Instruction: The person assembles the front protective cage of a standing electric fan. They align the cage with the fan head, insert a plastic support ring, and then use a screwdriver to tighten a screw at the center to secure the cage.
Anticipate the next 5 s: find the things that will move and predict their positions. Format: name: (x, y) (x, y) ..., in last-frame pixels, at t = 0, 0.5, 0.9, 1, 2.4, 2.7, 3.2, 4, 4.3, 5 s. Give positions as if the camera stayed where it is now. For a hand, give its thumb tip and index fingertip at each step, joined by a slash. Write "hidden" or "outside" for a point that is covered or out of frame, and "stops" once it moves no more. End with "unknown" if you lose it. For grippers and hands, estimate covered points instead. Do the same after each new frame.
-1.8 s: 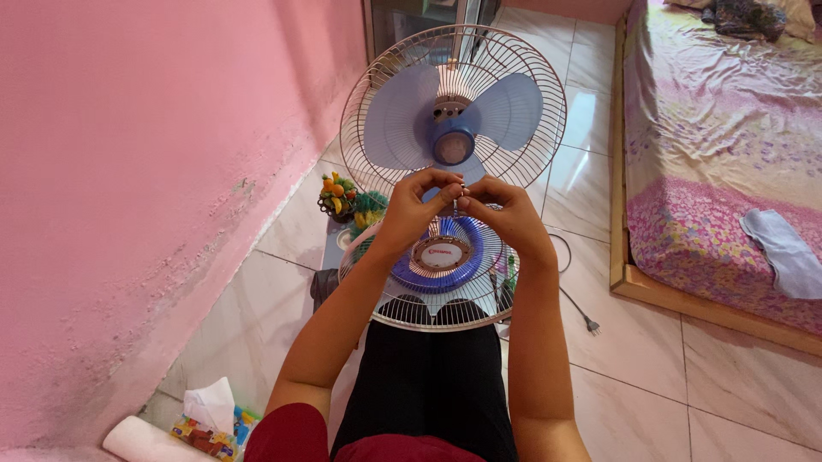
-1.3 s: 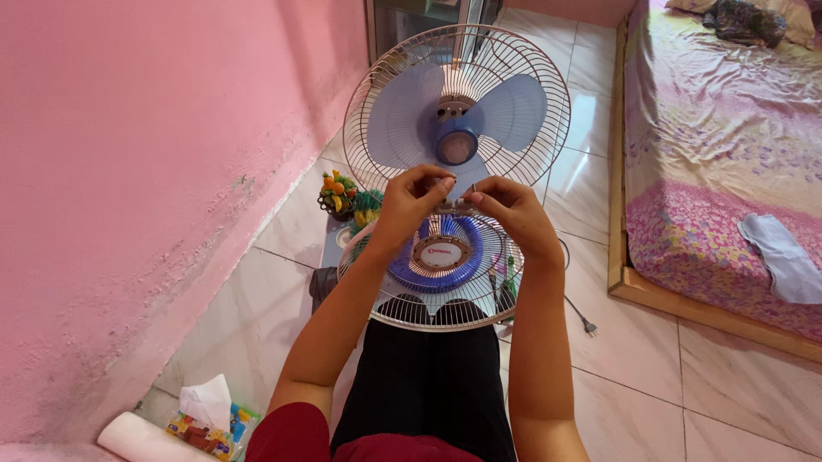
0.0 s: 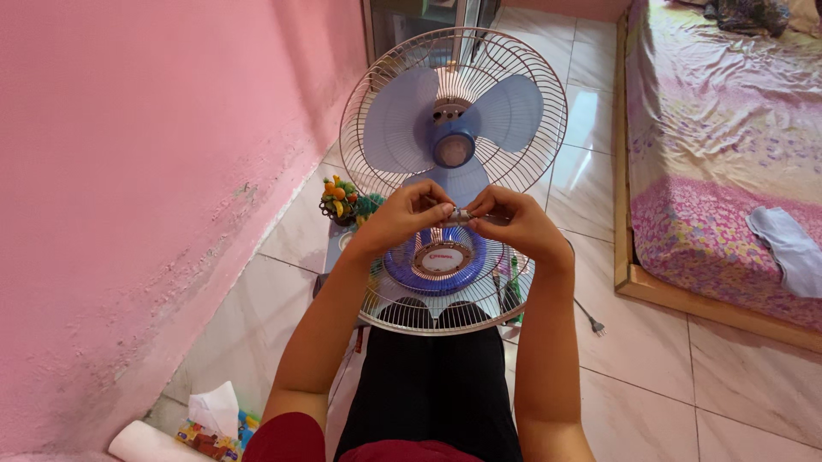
left hand: (449, 208)/(451, 206) (447, 207)/(449, 205) (445, 207)/(447, 205) (444, 208)/(445, 206) (444, 210)/(441, 198) (445, 211)/(445, 200) (445, 207)/(446, 198) (457, 210)/(459, 201) (438, 213)/(443, 203) (431, 219)/(435, 209)
right hand: (470, 225)/(473, 218) (472, 215)/(467, 206) (468, 216)/(464, 209) (468, 217)/(462, 211) (463, 219)/(466, 210) (453, 222)/(453, 208) (456, 219)/(457, 208) (462, 213)/(465, 203) (446, 215)/(451, 205) (442, 220)/(444, 209)

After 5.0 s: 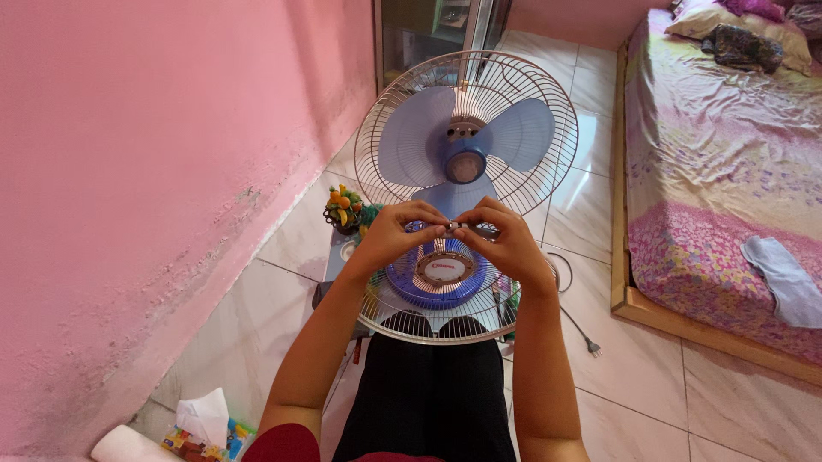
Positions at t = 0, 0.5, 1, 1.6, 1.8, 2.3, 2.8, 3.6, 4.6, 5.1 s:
left hand: (443, 232)/(446, 222) (441, 238)/(446, 226) (446, 254)/(450, 232) (444, 234)/(454, 231) (448, 243)/(451, 234) (448, 238)/(449, 229) (446, 237)/(448, 226) (444, 236)/(445, 225) (457, 225)/(457, 218) (438, 233)/(438, 223)
right hand: (455, 235)/(457, 223) (455, 231)/(456, 222) (459, 234)/(459, 224) (457, 238)/(459, 227) (458, 240)/(458, 227) (471, 240)/(457, 220) (472, 231)/(473, 210) (470, 235)/(473, 225) (478, 230)/(477, 222) (459, 232)/(458, 225)

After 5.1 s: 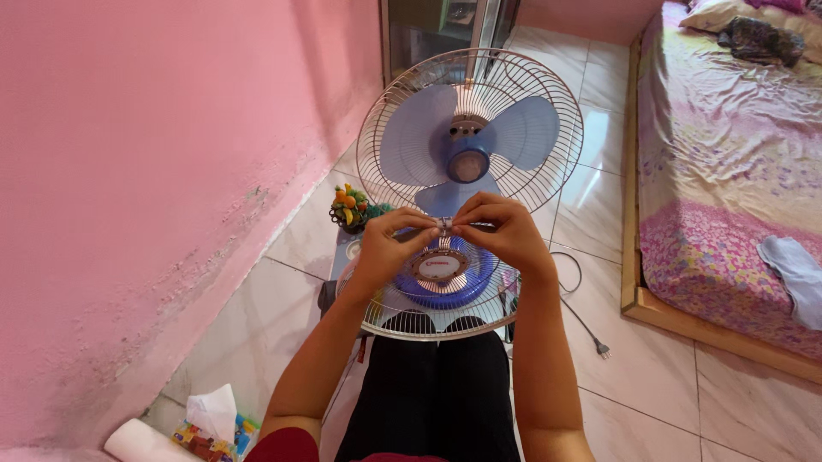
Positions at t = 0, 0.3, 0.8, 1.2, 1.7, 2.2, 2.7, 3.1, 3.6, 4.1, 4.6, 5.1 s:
front wire fan cage with blue hub and white rim: (438, 272) (437, 274) (443, 267) (435, 266) (447, 267) (448, 267) (449, 267) (450, 268) (448, 270) (450, 271) (455, 275) (465, 268)
left hand: (435, 235)/(436, 224) (453, 243)/(453, 234) (444, 230)/(445, 221) (440, 229)/(440, 221) (465, 229)/(467, 214) (459, 230)/(458, 220) (461, 227)/(460, 218) (464, 229)/(463, 206) (472, 230)/(476, 211) (468, 222)/(467, 211) (457, 227)/(456, 212) (460, 222)/(456, 207)
right hand: (457, 233)/(456, 226) (474, 243)/(472, 233) (466, 233)/(465, 224) (461, 230)/(458, 222) (484, 228)/(480, 220) (482, 228)/(480, 220) (482, 229)/(479, 220) (481, 228)/(478, 219) (484, 227)/(503, 217) (497, 220)/(502, 211) (542, 241)/(542, 239) (511, 297)/(523, 301)

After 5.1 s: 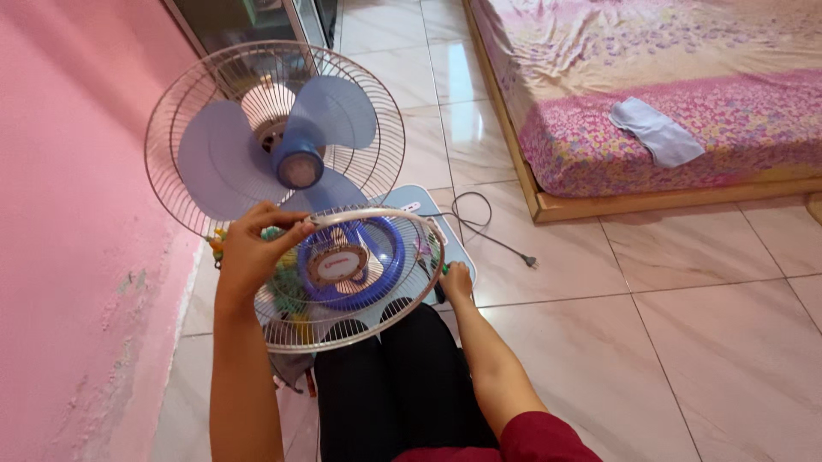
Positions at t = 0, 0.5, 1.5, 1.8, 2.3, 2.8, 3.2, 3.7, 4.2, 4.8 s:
front wire fan cage with blue hub and white rim: (342, 272) (345, 275) (329, 285) (326, 287) (320, 291) (317, 293) (318, 292) (318, 291) (317, 290) (326, 282)
green-handled screwdriver: (437, 278) (434, 279) (459, 191) (437, 190) (450, 208) (442, 207) (440, 206) (440, 204) (439, 196) (430, 188)
left hand: (314, 229)/(306, 214) (319, 233)/(314, 216) (319, 240)/(316, 224) (317, 241)/(316, 225) (318, 250)/(316, 230) (321, 258)/(317, 236) (323, 256)/(320, 237) (321, 259)/(318, 239) (320, 254)/(300, 240) (304, 244)/(304, 234)
right hand: (433, 264)/(446, 262) (432, 270)/(442, 270) (483, 206)/(480, 183) (498, 202)/(493, 183) (524, 175)/(510, 175) (513, 170)/(500, 170) (510, 168)/(497, 170) (508, 166)/(492, 170) (513, 165)/(503, 155) (504, 160)/(494, 147)

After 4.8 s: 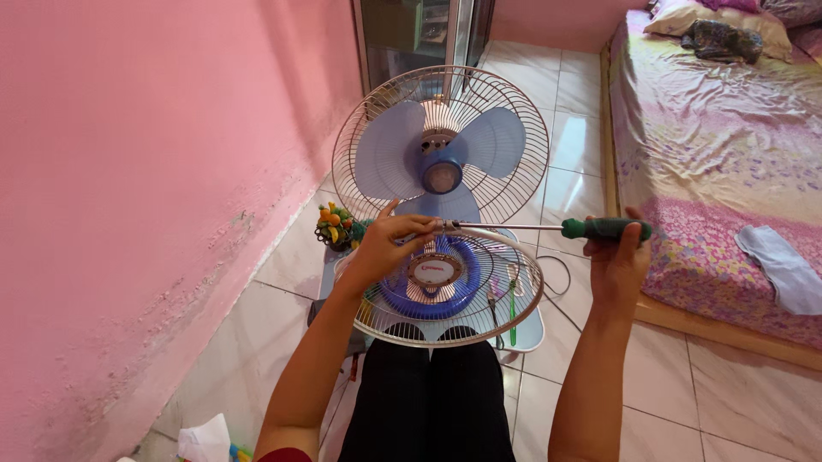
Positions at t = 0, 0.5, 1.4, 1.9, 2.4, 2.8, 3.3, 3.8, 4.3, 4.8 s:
right hand: (637, 227)/(626, 212) (614, 223)/(615, 207) (630, 227)/(621, 202) (654, 224)/(627, 195) (635, 240)/(627, 224) (635, 227)/(634, 212) (666, 221)/(639, 193) (632, 253)/(629, 225) (632, 253)/(634, 225) (633, 235)/(619, 208)

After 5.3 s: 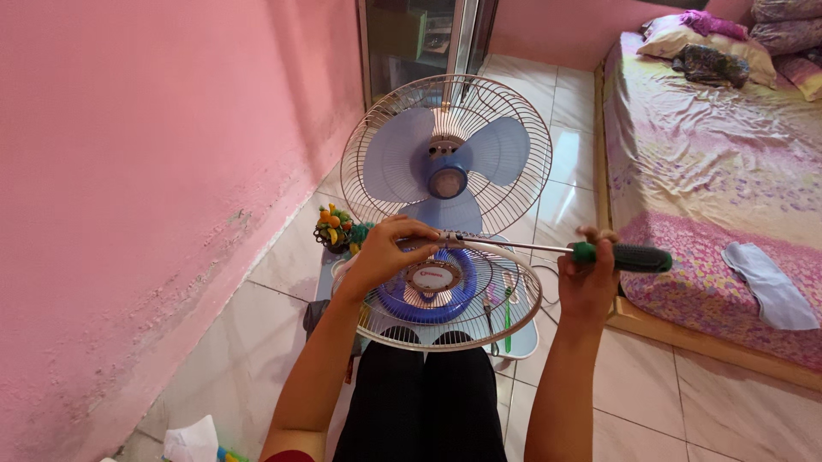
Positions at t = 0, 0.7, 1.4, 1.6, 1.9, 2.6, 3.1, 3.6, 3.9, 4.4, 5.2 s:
green-handled screwdriver: (582, 253) (574, 253) (581, 252) (587, 252) (586, 249) (586, 247) (576, 242) (584, 248) (594, 254) (578, 245) (574, 238)
right hand: (606, 247)/(599, 246) (592, 245)/(584, 243) (600, 249)/(588, 242) (614, 265)/(591, 245) (594, 246)/(583, 235) (596, 246)/(586, 234) (608, 252)/(590, 237) (600, 238)/(599, 234) (612, 273)/(611, 243) (603, 239)/(593, 232) (592, 238)/(573, 230)

